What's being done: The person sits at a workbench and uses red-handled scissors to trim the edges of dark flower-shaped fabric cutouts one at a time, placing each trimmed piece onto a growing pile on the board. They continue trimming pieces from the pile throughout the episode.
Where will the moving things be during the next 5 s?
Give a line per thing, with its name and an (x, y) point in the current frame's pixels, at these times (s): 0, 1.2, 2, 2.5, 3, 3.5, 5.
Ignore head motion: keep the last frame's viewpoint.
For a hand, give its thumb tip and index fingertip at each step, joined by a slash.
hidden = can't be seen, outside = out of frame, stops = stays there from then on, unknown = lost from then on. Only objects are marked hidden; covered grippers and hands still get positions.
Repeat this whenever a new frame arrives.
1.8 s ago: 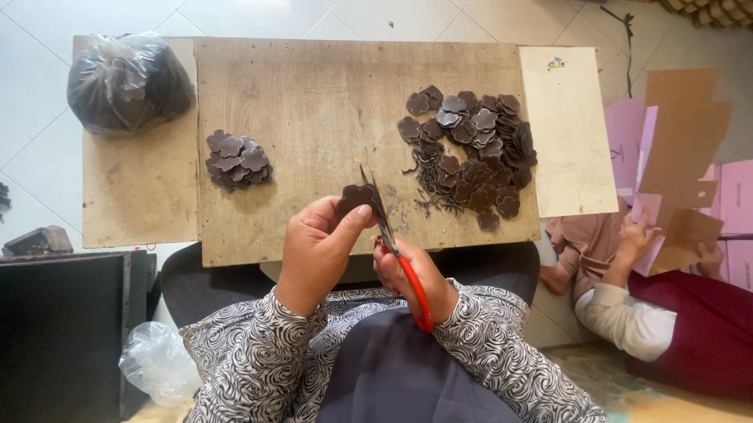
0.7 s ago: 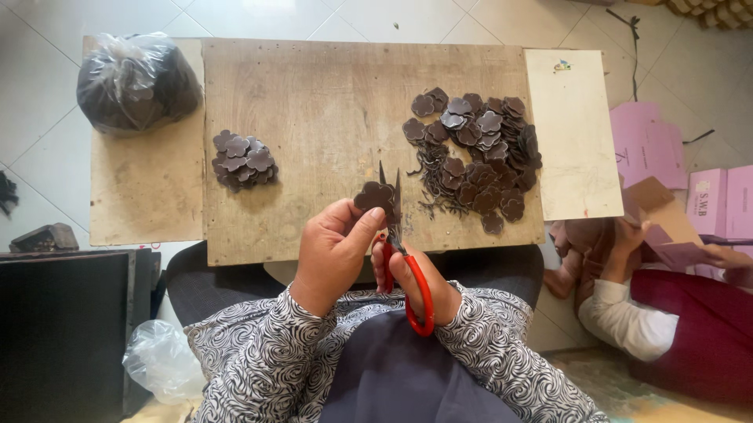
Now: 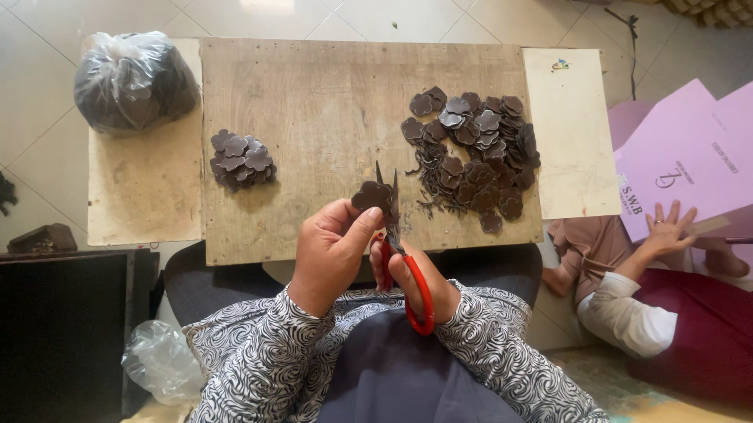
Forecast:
right hand: (398, 257)/(370, 260) (400, 259)/(379, 260) (397, 265)/(388, 271) (393, 264)/(387, 274) (398, 264)/(380, 273) (400, 262)/(389, 273) (390, 262)/(373, 267)

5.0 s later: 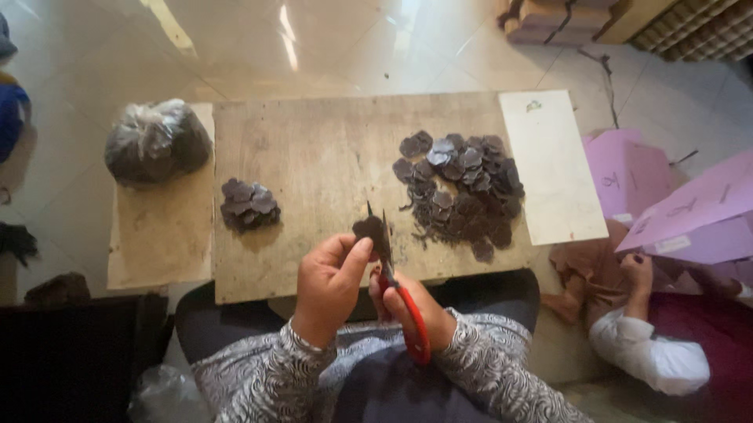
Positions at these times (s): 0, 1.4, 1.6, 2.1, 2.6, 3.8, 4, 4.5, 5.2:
dark brown flower-shaped cutout: (371, 233) (368, 234) (372, 237) (368, 245) (377, 252) (381, 250) (384, 249) (381, 246) (376, 250)
left hand: (365, 242)/(373, 245) (361, 244)/(369, 244) (364, 248)/(370, 248) (365, 249)/(364, 246) (377, 256)/(378, 259) (377, 255)/(380, 259) (382, 252)/(381, 257) (381, 251)/(381, 249) (375, 252)/(377, 255)
right hand: (389, 291)/(374, 298) (392, 294)/(386, 303) (395, 299)/(380, 302) (393, 302)/(375, 301) (400, 302)/(370, 294) (399, 297)/(375, 299) (400, 296)/(374, 296) (399, 293)/(374, 297) (394, 294)/(374, 298)

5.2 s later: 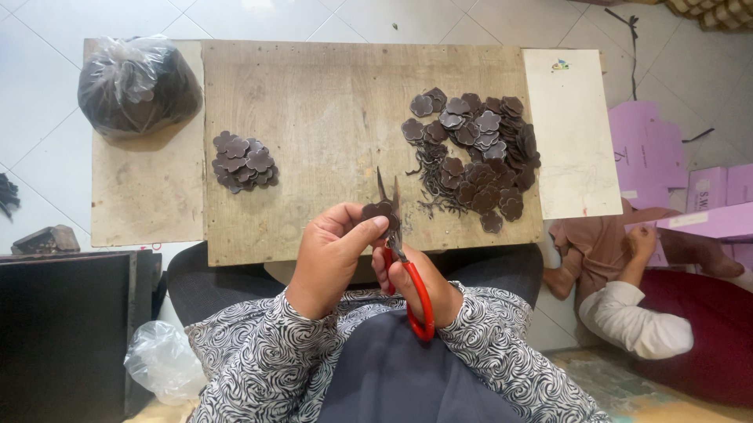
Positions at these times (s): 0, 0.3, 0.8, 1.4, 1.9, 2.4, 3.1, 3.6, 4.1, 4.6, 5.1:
dark brown flower-shaped cutout: (380, 219) (385, 216) (382, 216) (383, 215) (377, 214) (367, 212) (363, 206) (374, 203) (378, 204) (376, 203) (369, 204)
left hand: (379, 220)/(380, 223) (384, 221)/(386, 227) (380, 219)/(383, 219) (378, 218)/(383, 220) (371, 213)/(375, 212) (362, 212)/(367, 211) (364, 206)/(366, 203) (377, 211)/(381, 214) (381, 214)/(386, 215) (377, 213)/(384, 215) (367, 210)/(375, 212)
right hand: (396, 266)/(375, 267) (400, 257)/(382, 266) (399, 256)/(389, 270) stops

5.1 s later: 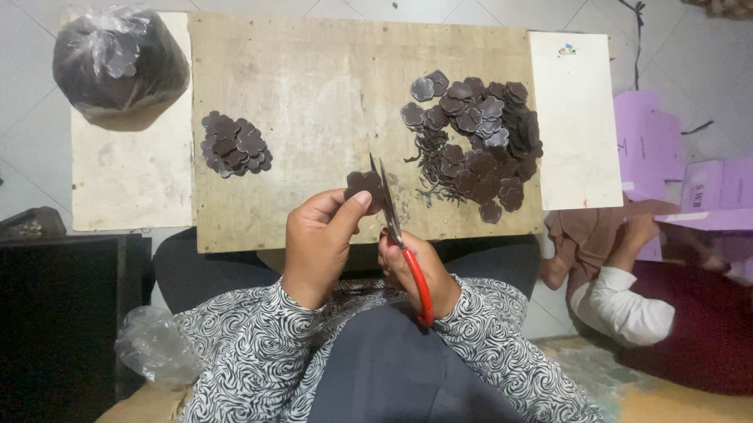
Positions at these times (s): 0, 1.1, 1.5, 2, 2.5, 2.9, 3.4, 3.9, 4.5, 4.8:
left hand: (363, 198)/(372, 200) (372, 200)/(379, 204) (368, 199)/(374, 202) (366, 199)/(370, 203) (369, 208)/(370, 215) (370, 208)/(375, 209) (365, 206)/(367, 205) (367, 205)/(366, 213) (373, 208)/(374, 216) (374, 207)/(373, 219)
right hand: (392, 249)/(387, 262) (394, 251)/(385, 262) (394, 255)/(388, 265) (390, 252)/(386, 265) (390, 263)/(380, 265) (393, 260)/(385, 265) (389, 263)/(384, 267) (387, 261)/(382, 266) (393, 262)/(384, 265) (392, 265)/(383, 268)

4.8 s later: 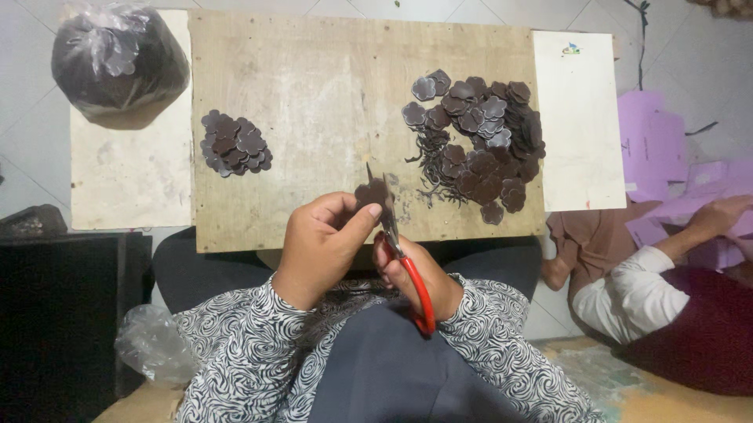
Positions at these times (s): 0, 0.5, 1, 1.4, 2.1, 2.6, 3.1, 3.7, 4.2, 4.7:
dark brown flower-shaped cutout: (373, 197) (374, 200) (371, 205) (371, 204) (374, 211) (371, 210) (370, 216) (374, 211) (381, 218) (383, 211)
left hand: (374, 208)/(373, 220) (373, 214)/(371, 228) (371, 214)/(370, 211) (372, 213)/(371, 210) (374, 218)/(378, 211) (371, 216)/(375, 215) (369, 222)/(373, 219) (375, 216)/(378, 213) (383, 221)/(382, 220) (384, 213)/(377, 218)
right hand: (392, 267)/(383, 269) (393, 262)/(384, 268) (388, 271)/(374, 269) (392, 263)/(371, 262) (395, 274)/(377, 272) (397, 265)/(368, 257) (397, 282)/(375, 271) (401, 272)/(380, 265) (406, 272)/(380, 268) (400, 257)/(377, 261)

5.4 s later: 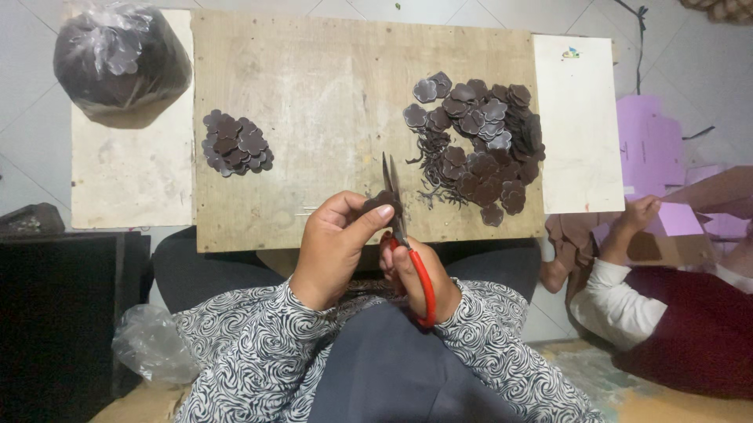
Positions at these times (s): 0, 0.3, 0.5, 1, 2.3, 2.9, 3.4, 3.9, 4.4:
red-handled scissors: (400, 237) (413, 227) (394, 242) stops
dark brown flower-shaped cutout: (380, 209) (366, 200) (369, 202) (365, 202) (361, 202) (362, 196) (362, 193) (369, 195) (370, 195)
left hand: (384, 211)/(380, 211) (370, 210)/(369, 201) (366, 206)/(369, 207) (365, 206)/(366, 210) (358, 204)/(359, 206) (364, 205)/(367, 203) (364, 202)/(367, 207) (371, 204)/(373, 210) (371, 206)/(370, 214)
right hand: (402, 248)/(389, 265) (405, 238)/(390, 251) (392, 264)/(376, 263) stops

